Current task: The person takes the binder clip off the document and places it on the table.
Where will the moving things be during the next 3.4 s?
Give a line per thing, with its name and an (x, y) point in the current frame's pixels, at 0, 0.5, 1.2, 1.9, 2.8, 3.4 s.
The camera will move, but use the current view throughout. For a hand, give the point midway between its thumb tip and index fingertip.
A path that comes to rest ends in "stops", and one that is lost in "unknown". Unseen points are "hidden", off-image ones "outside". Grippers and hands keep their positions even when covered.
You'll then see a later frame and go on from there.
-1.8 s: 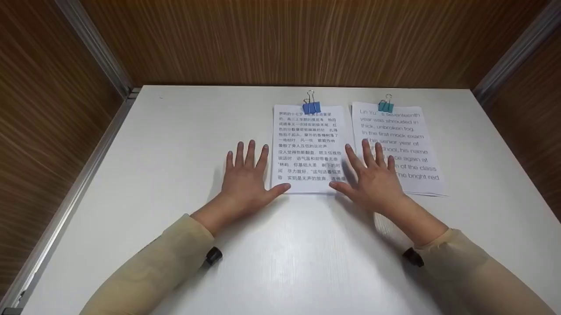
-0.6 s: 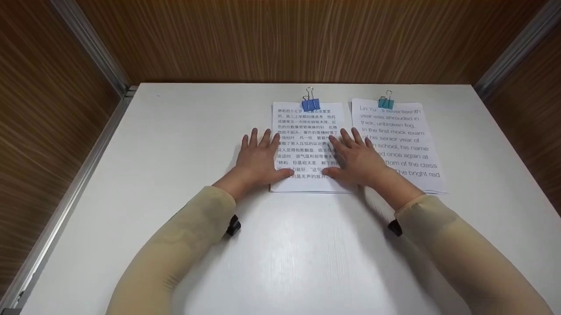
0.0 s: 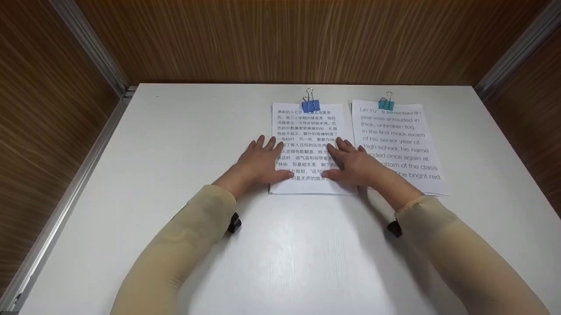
paper stack with Chinese text: (310, 148) (310, 148) (309, 153) (308, 165) (308, 186) hidden
blue binder clip: (310, 105) (310, 105) (310, 109) (309, 119) (309, 134) (309, 133)
left hand: (292, 155) (292, 156) (291, 162) (289, 174) (287, 196) unknown
right hand: (330, 156) (330, 156) (329, 163) (329, 176) (328, 198) (334, 180)

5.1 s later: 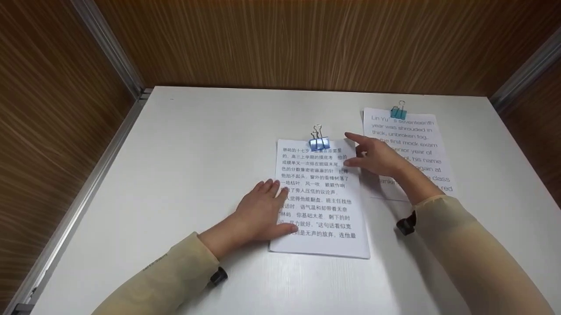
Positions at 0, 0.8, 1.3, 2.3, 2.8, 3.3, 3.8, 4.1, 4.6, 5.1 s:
blue binder clip: (319, 143) (318, 141) (317, 136) (314, 138) (313, 139) (312, 140) (305, 129) (277, 127) (226, 146) (202, 158)

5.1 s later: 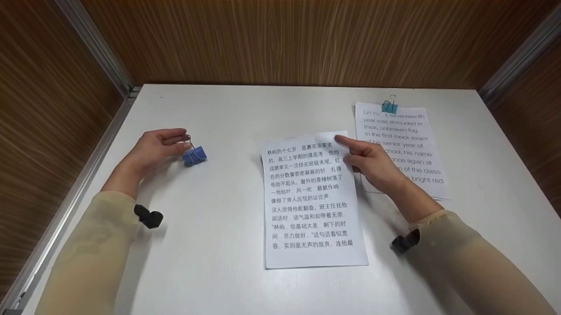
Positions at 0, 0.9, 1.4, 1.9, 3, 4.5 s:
paper stack with Chinese text: (312, 199) (312, 199) (311, 198) (310, 200) (310, 200) (300, 196)
left hand: (193, 136) (187, 136) (200, 123) (263, 156) unknown
right hand: (344, 145) (343, 145) (343, 145) (344, 150) (335, 217) (322, 217)

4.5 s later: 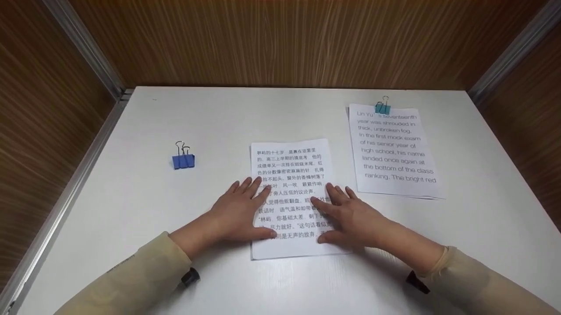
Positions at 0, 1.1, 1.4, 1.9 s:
paper stack with Chinese text: (296, 197) (251, 177) stops
right hand: (318, 217) (272, 195) (273, 194) (320, 177)

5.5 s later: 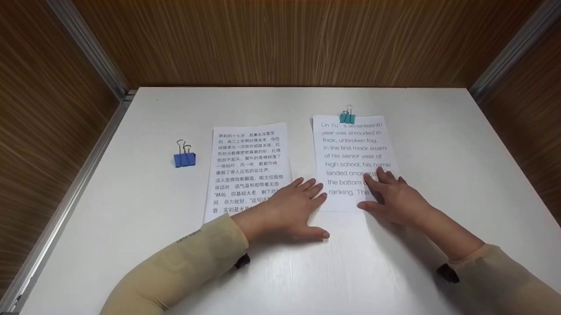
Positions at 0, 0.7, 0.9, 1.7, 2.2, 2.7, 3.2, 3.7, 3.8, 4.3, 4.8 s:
paper stack with English text: (355, 163) (343, 171) (341, 174) (341, 173) (342, 174) (342, 174) (343, 172) (343, 169) (344, 168) (352, 171) (355, 179)
teal binder clip: (347, 118) (335, 124) (333, 126) (334, 126) (334, 126) (334, 126) (335, 125) (340, 118) (341, 116) (352, 115) (361, 121)
right hand: (367, 188) (356, 198) stops

